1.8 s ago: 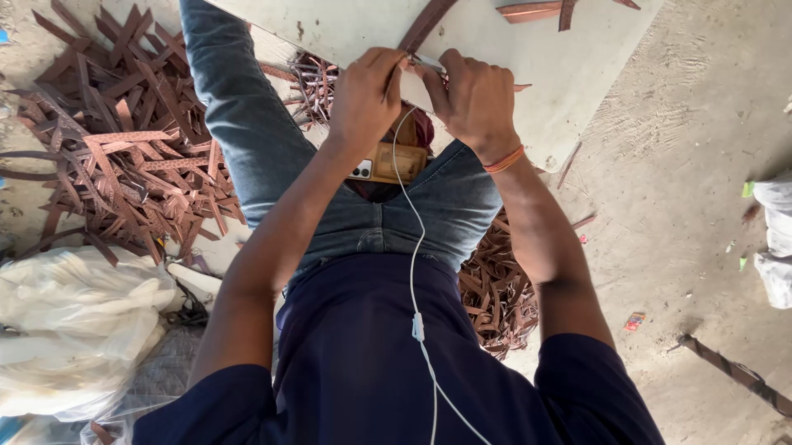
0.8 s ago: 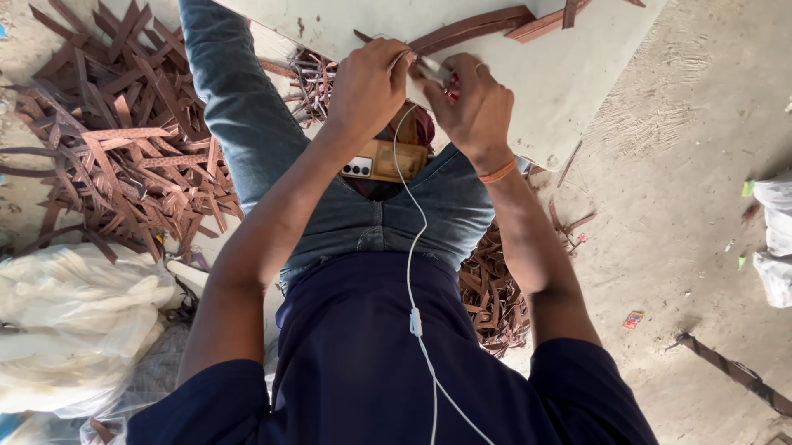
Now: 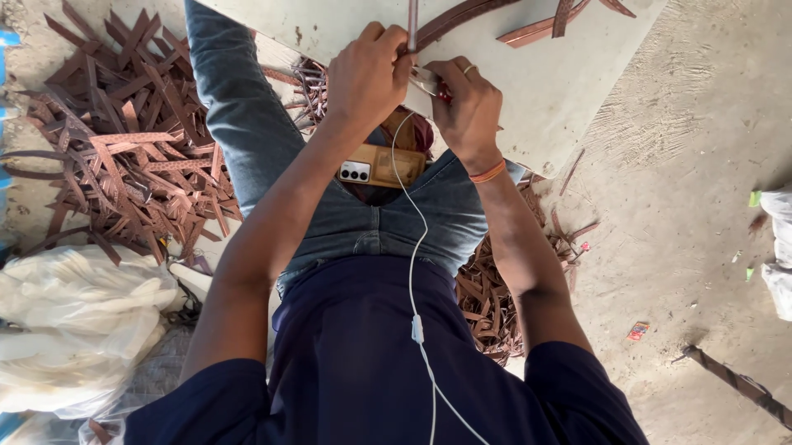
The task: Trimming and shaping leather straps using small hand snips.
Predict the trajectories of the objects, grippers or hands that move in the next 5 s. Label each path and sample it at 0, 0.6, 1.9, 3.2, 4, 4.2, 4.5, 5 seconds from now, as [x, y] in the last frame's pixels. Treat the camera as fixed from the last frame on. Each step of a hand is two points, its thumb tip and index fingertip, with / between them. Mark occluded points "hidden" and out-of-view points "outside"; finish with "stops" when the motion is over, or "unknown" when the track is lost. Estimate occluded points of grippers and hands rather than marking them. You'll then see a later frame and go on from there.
small red-handled snips: [429, 84] [442, 82] [436, 69] [468, 80] [506, 70] [517, 67] [536, 62] [458, 76]
V-shaped brown leather strap: [437, 28] [436, 43] [436, 40] [445, 42] hidden hidden hidden hidden
thin brown leather strip: [412, 25] [381, 62] [385, 54] [319, 71] hidden hidden hidden hidden
V-shaped brown leather strap: hidden hidden hidden hidden hidden hidden outside [411, 39]
left hand: [410, 54]/[399, 48] [406, 60]/[396, 62] [409, 55]/[400, 57] [326, 67]/[333, 69] [340, 114]/[347, 114] [340, 113]/[343, 114] [345, 113]/[349, 111] [402, 99]/[402, 90]
right hand: [440, 87]/[435, 69] [460, 84]/[456, 69] [430, 69]/[454, 83] [442, 83]/[474, 60] outside/[611, 4] outside [524, 36]/[530, 26] [443, 72]/[455, 54]

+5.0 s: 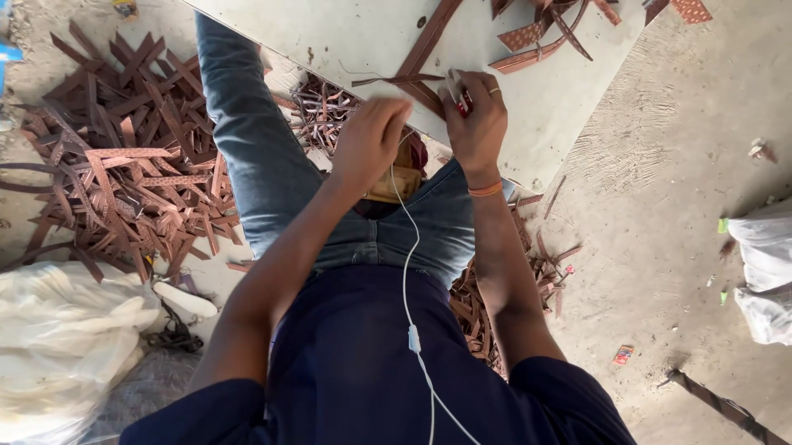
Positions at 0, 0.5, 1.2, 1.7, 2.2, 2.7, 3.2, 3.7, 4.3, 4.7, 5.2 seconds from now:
small red-handled snips: [458, 94] [458, 75] [447, 113] [438, 105] stops
thin brown leather strip: [396, 79] [422, 77] [390, 96] [402, 98] [400, 99] [406, 116] [391, 97] [394, 103] [398, 111] [390, 101] [391, 104]
left hand: [406, 113]/[406, 105] [407, 87]/[403, 71] [407, 82]/[401, 83] [415, 81]/[410, 83] [412, 83]/[406, 87] [420, 93]/[411, 95] [406, 81]/[406, 82] [406, 81]/[405, 85] [409, 89]/[409, 86] [398, 82]/[404, 82] [399, 81]/[404, 79]
right hand: [444, 90]/[456, 74] [440, 67]/[451, 66] [426, 103]/[440, 99] [429, 102]/[439, 110] [432, 103]/[446, 114] stops

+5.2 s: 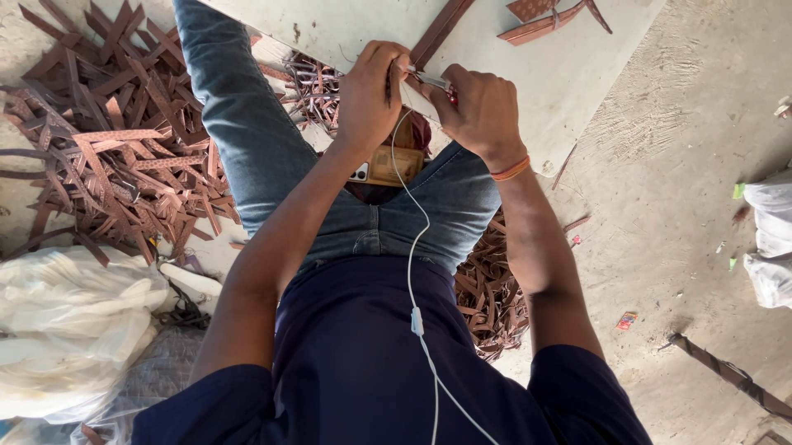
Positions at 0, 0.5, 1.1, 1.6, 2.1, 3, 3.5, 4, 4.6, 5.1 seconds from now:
small red-handled snips: [436, 83] [428, 75] [428, 71] [424, 73] [419, 72] [412, 70] [413, 65] [398, 130] [499, 51] outside
V-shaped brown leather strap: [427, 46] [425, 40] [426, 42] [424, 41] [426, 44] [425, 44] [429, 40] [389, 84] [279, 141] hidden
thin brown leather strip: [389, 85] [378, 68] [389, 87] [366, 65] [363, 63] [360, 65] [352, 58] [299, 99] hidden hidden
left hand: [397, 60]/[403, 57] [393, 50]/[396, 48] [399, 60]/[396, 55] [378, 45]/[380, 52] [376, 45]/[381, 58] [369, 45]/[375, 53] [363, 45]/[373, 51] [316, 82]/[334, 85] [281, 87]/[287, 87] [328, 112]/[335, 114]
right hand: [431, 87]/[451, 91] [423, 75]/[447, 85] [422, 74]/[447, 84] [419, 78]/[444, 88] [413, 76]/[439, 90] [404, 75]/[431, 86] [405, 71]/[426, 74] [395, 132]/[396, 115] [319, 172]/[291, 138] outside

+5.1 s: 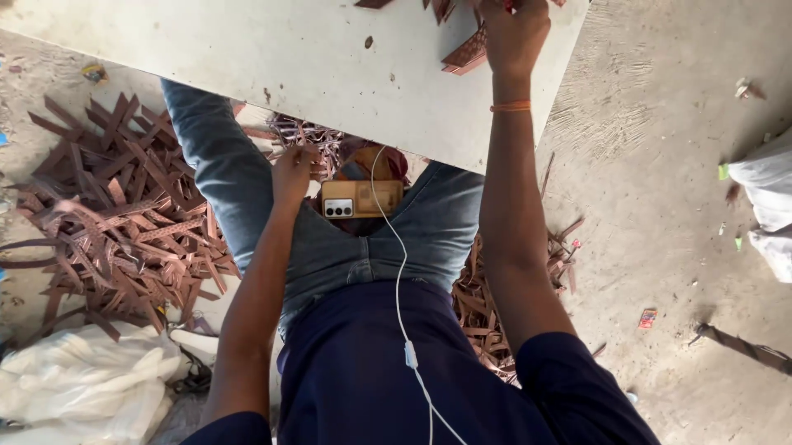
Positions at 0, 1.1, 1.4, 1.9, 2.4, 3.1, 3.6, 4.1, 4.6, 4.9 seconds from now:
small red-handled snips: [510, 5] [400, 119] [401, 78] [393, 94] [411, 105] [388, 102] [383, 95] [383, 96] [379, 89] [389, 102]
V-shaped brown leather strap: hidden [354, 68] [351, 64] [356, 63] [365, 62] [371, 65] stops
thin brown leather strip: hidden [383, 66] [372, 80] [380, 78] [361, 98] [356, 107] [352, 106] [344, 107] [348, 120] [345, 107]
left hand: [307, 151]/[314, 152] [342, 68]/[323, 44] [360, 99]/[351, 79] [348, 104]/[350, 84] [359, 95]/[361, 90] [358, 87]/[360, 89] [359, 83]/[356, 88] [350, 88]/[354, 88] [355, 93]/[355, 90] [351, 88]/[354, 86]
right hand: outside [399, 116]/[395, 93] [389, 75]/[401, 75] [371, 89]/[378, 97] [391, 111]/[407, 92] [385, 103]/[399, 97] [385, 98]/[401, 106] [383, 100]/[399, 98] [380, 93]/[400, 104] [386, 103]/[408, 100]

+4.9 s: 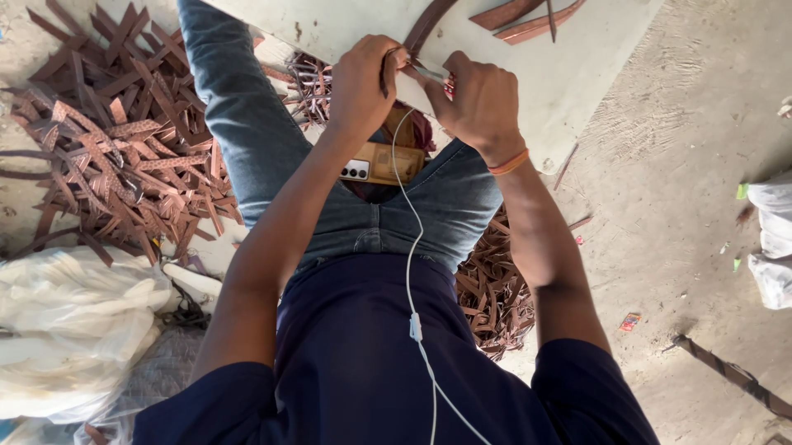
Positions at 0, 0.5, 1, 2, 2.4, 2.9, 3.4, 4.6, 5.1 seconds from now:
small red-handled snips: [433, 75] [426, 66] [424, 65] [427, 70] [422, 64] [419, 64] [419, 65] [411, 64] [437, 80]
V-shaped brown leather strap: [421, 31] [423, 30] [420, 28] [417, 33] [421, 30] [418, 29] [421, 30] [421, 32] [415, 50]
thin brown leather strip: [385, 74] [375, 60] [372, 60] [377, 79] [372, 67] [370, 77] [380, 93] [359, 83] [249, 106]
left hand: [394, 53]/[398, 52] [391, 47]/[400, 50] [388, 46]/[398, 53] [385, 58]/[387, 56] [390, 48]/[392, 58] [381, 55]/[390, 52] [393, 66]/[396, 58] [373, 56]/[378, 63] [279, 98]/[292, 103]
right hand: [430, 77]/[454, 77] [418, 75]/[447, 87] [421, 70]/[446, 88] [421, 69]/[448, 82] [418, 68]/[444, 81] [415, 70]/[440, 75] [417, 69]/[438, 72] [405, 66]/[433, 75] [409, 92]/[438, 67]

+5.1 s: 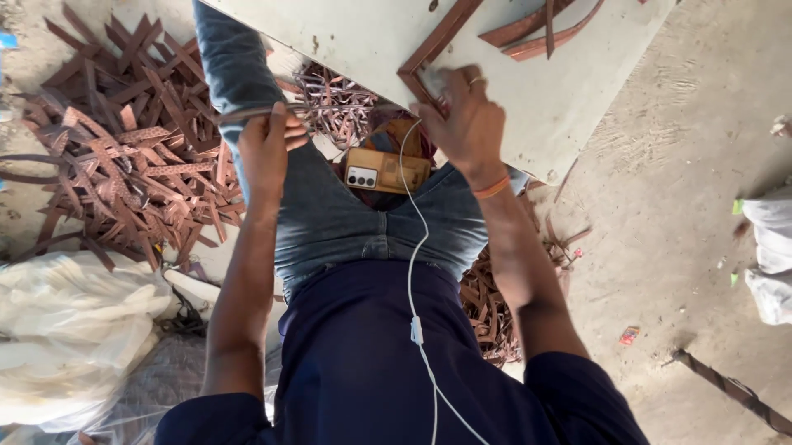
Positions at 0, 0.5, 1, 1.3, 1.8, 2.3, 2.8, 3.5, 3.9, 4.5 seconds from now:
small red-handled snips: [439, 91] [376, 124] [526, 134] [640, 142] outside [445, 98] [455, 82] [419, 83] [433, 136] [502, 125]
V-shaped brown leather strap: [418, 62] [203, 85] hidden hidden hidden hidden hidden hidden hidden hidden
V-shaped brown leather strap: hidden hidden [561, 62] [585, 57] [375, 33] [387, 25] [405, 34] [397, 59] [408, 63] [405, 69]
thin brown leather strip: hidden hidden hidden [556, 73] [397, 45] [422, 35] [418, 69] [289, 67] [350, 111] [353, 126]
left hand: [284, 106]/[296, 111] [346, 136]/[348, 132] [351, 122]/[352, 125] [338, 120]/[345, 121] [389, 123]/[399, 116] [391, 66]/[384, 41] [404, 78]/[393, 64] [304, 58]/[322, 59] [357, 107]/[378, 111] [344, 123]/[354, 122]
right hand: [412, 103]/[441, 78] [375, 127]/[362, 90] [601, 35]/[609, 19] [618, 116]/[614, 96] [421, 5]/outside [431, 97]/[434, 74] [439, 79]/[441, 74] [402, 86]/[413, 68] [406, 126]/[411, 107] [477, 109]/[470, 108]

